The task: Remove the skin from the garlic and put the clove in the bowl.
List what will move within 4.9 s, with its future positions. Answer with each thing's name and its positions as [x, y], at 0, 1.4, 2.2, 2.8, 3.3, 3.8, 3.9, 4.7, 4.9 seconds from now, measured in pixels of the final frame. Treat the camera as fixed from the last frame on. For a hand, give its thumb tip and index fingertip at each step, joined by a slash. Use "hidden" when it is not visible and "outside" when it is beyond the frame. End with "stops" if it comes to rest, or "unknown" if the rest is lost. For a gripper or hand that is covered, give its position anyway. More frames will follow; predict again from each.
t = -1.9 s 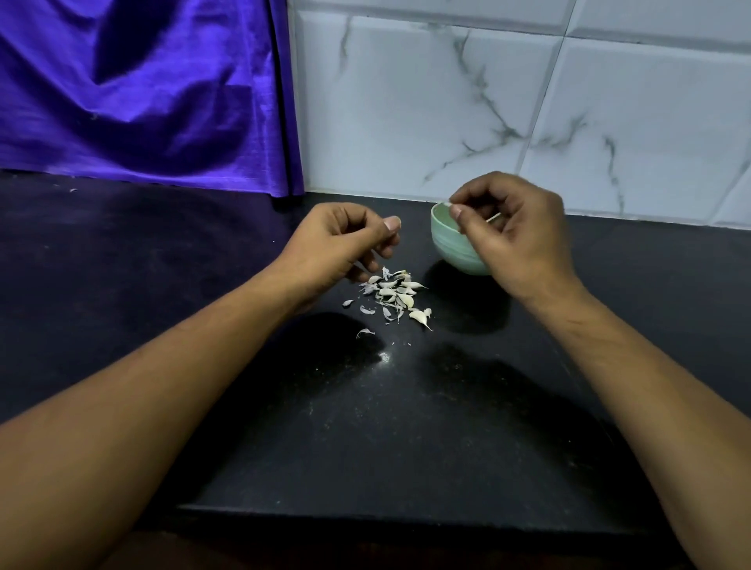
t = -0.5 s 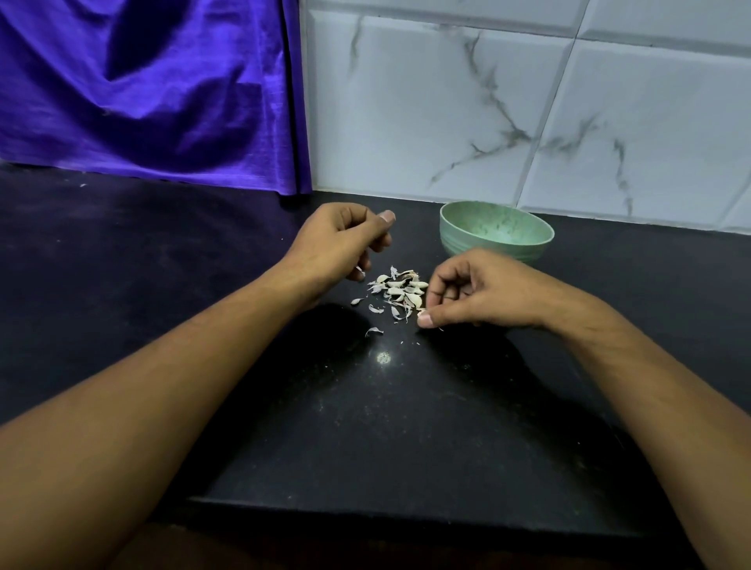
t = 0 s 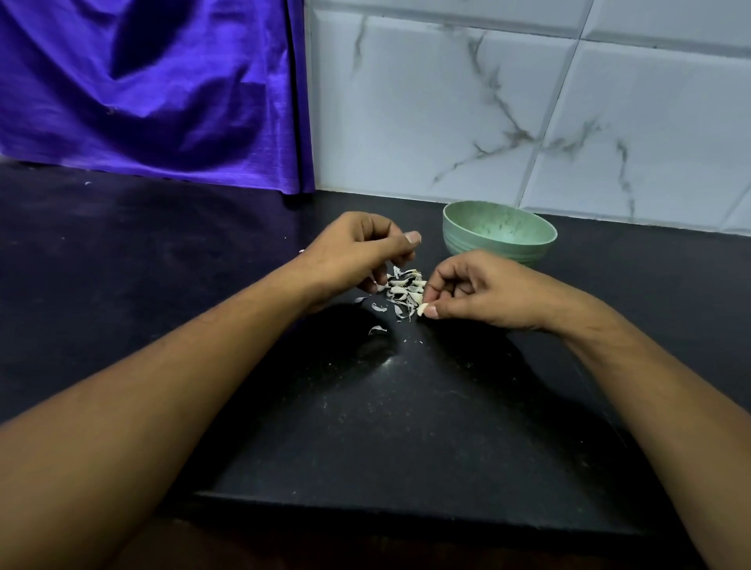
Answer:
garlic clove: [424, 309] [424, 252] [432, 224] [420, 247] [421, 245] [417, 246] [418, 246] [441, 221] [436, 225]
left hand: [417, 237]/[405, 262] [415, 257]/[412, 261] [408, 252]/[411, 256] [416, 248]/[412, 252] [417, 251]/[413, 252] [407, 251]/[406, 253] [407, 252]/[406, 254] [412, 246]/[406, 252] [418, 255]/[407, 251]
right hand: [426, 313]/[428, 308] [425, 262]/[425, 252] [433, 237]/[430, 229] [424, 255]/[422, 246] [424, 253]/[420, 245] [418, 257]/[417, 243] [418, 256]/[420, 244] [440, 230]/[439, 216] [437, 233]/[435, 221]

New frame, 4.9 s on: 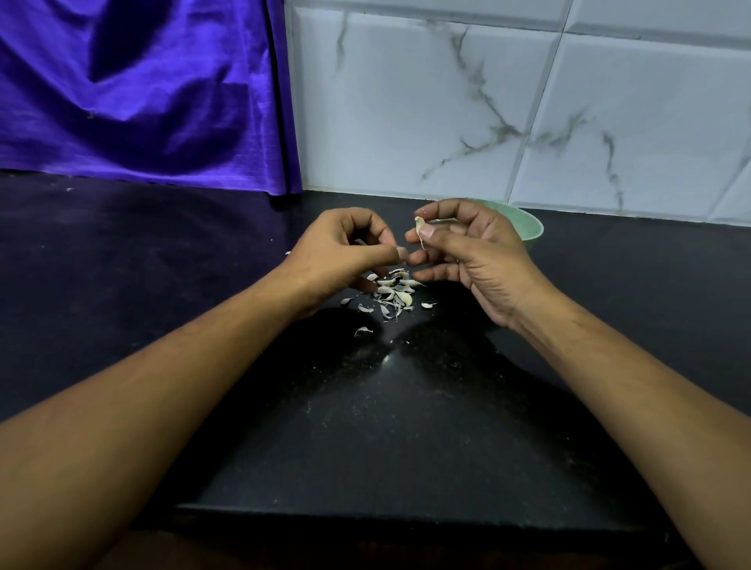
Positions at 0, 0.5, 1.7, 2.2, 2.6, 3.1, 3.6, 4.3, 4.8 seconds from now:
garlic clove: [420, 223] [406, 239] [410, 235] [410, 238] [410, 242] [405, 244] [425, 215] [409, 237] [407, 240]
right hand: [421, 231]/[419, 220] [407, 255]/[403, 240] [411, 249]/[410, 234] [412, 249]/[411, 237] [412, 254]/[411, 241] [406, 254]/[404, 244] [426, 224]/[422, 216] [414, 244]/[411, 235] [411, 243]/[412, 235]

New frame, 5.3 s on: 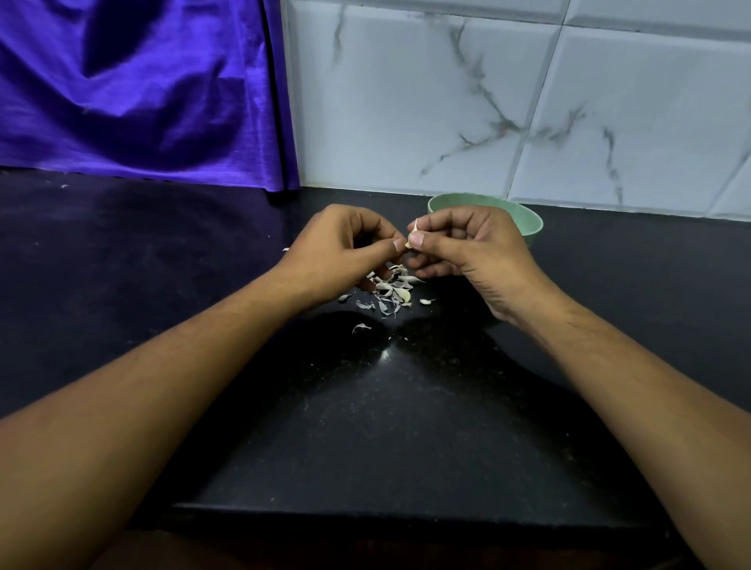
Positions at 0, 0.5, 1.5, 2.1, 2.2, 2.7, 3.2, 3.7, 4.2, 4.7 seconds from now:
garlic clove: [412, 240] [409, 245] [443, 190] [419, 220] [420, 220] [408, 231] [405, 234] [402, 232] [433, 200] [410, 231]
left hand: [404, 245]/[403, 253] [403, 246]/[399, 254] [390, 242]/[383, 256] [404, 239]/[388, 250] [407, 243]/[389, 249] [398, 231]/[397, 235] [397, 232]/[398, 237] [390, 237]/[392, 244] [385, 236]/[383, 243] [399, 239]/[397, 240]
right hand: [411, 243]/[412, 234] [410, 246]/[410, 240] [444, 197]/[434, 192] [420, 228]/[416, 217] [421, 228]/[419, 216] [410, 245]/[408, 232] [408, 246]/[408, 234] [407, 242]/[401, 228] [433, 208]/[433, 196] [411, 239]/[410, 227]

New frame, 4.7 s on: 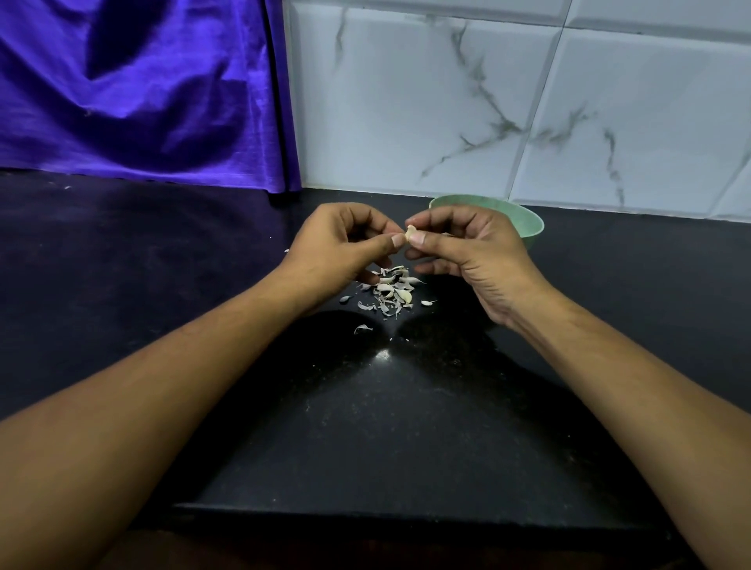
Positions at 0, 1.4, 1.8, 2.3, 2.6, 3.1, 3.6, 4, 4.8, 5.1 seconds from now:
garlic clove: [411, 233] [407, 233] [408, 238] [401, 247] [401, 241] [409, 234] [409, 237] [407, 241] [424, 212] [419, 224]
left hand: [400, 240]/[398, 241] [399, 232]/[394, 239] [397, 240]/[397, 244] [392, 250]/[393, 256] [393, 244]/[393, 247] [400, 240]/[401, 247] [403, 239]/[402, 245] [399, 243]/[396, 248] [391, 246]/[395, 259] [400, 247]/[395, 243]
right hand: [412, 241]/[411, 228] [411, 238]/[407, 231] [409, 251]/[407, 237] [406, 257]/[402, 243] [405, 251]/[400, 238] [410, 246]/[407, 232] [413, 248]/[409, 233] [410, 251]/[406, 236] [426, 223]/[422, 212] [419, 232]/[420, 221]

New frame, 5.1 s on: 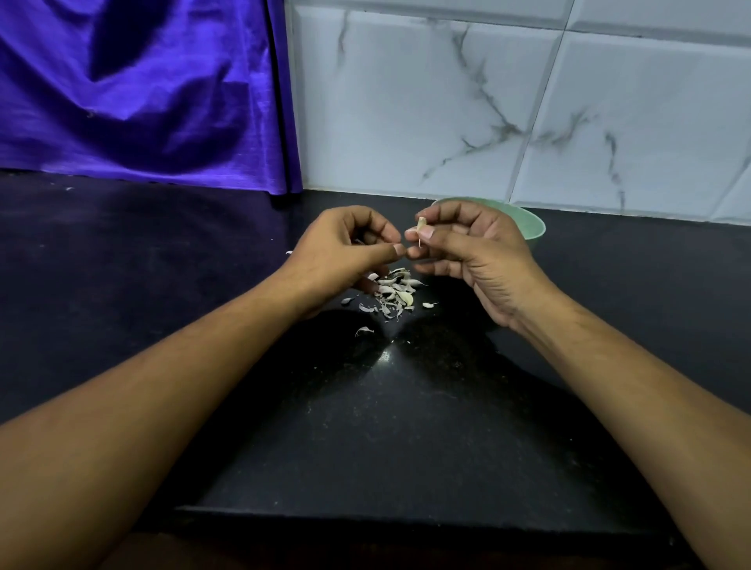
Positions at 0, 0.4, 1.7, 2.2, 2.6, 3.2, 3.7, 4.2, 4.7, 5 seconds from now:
garlic clove: [421, 226] [415, 234] [414, 238] [409, 239] [407, 243] [410, 253] [427, 233] [426, 234] [423, 234] [418, 235]
left hand: [402, 249]/[397, 245] [402, 239]/[403, 237] [402, 248]/[406, 247] [401, 243]/[400, 248] [400, 236]/[401, 241] [396, 228]/[398, 230] [386, 234]/[395, 237] [402, 232]/[395, 238] [408, 236]/[400, 241] [406, 239]/[399, 240]
right hand: [421, 234]/[421, 223] [412, 246]/[417, 233] [416, 239]/[421, 233] [412, 240]/[414, 236] [415, 247]/[407, 243] [410, 258]/[408, 236] [428, 236]/[428, 223] [424, 236]/[423, 225] [419, 242]/[411, 229] [419, 242]/[419, 227]

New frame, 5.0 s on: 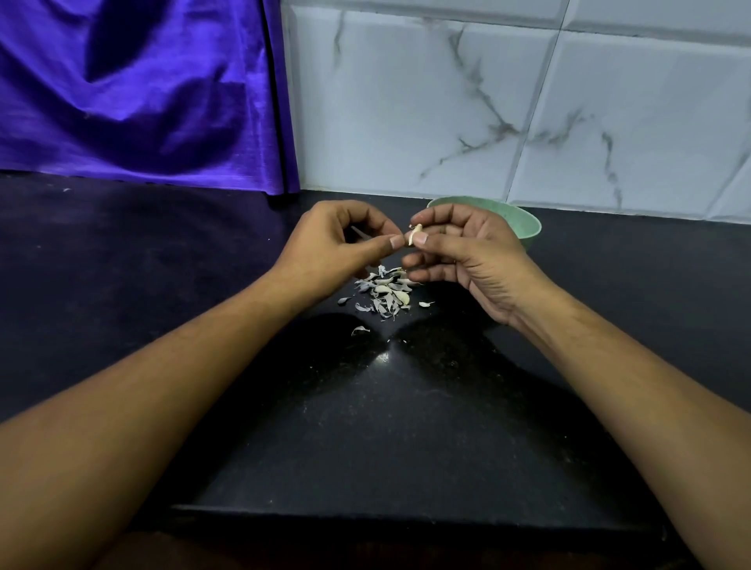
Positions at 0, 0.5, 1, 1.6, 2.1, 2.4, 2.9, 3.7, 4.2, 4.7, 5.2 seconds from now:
garlic clove: [414, 234] [407, 239] [415, 230] [409, 237] [407, 237] [405, 241] [407, 235] [404, 240] [406, 238] [402, 243] [403, 234]
right hand: [414, 241]/[415, 226] [407, 248]/[418, 226] [415, 239]/[412, 225] [407, 250]/[413, 235] [408, 248]/[412, 237] [406, 254]/[411, 244] [407, 245]/[406, 229] [408, 244]/[408, 236] [409, 250]/[412, 234] [407, 255]/[410, 245] [402, 244]/[401, 237]

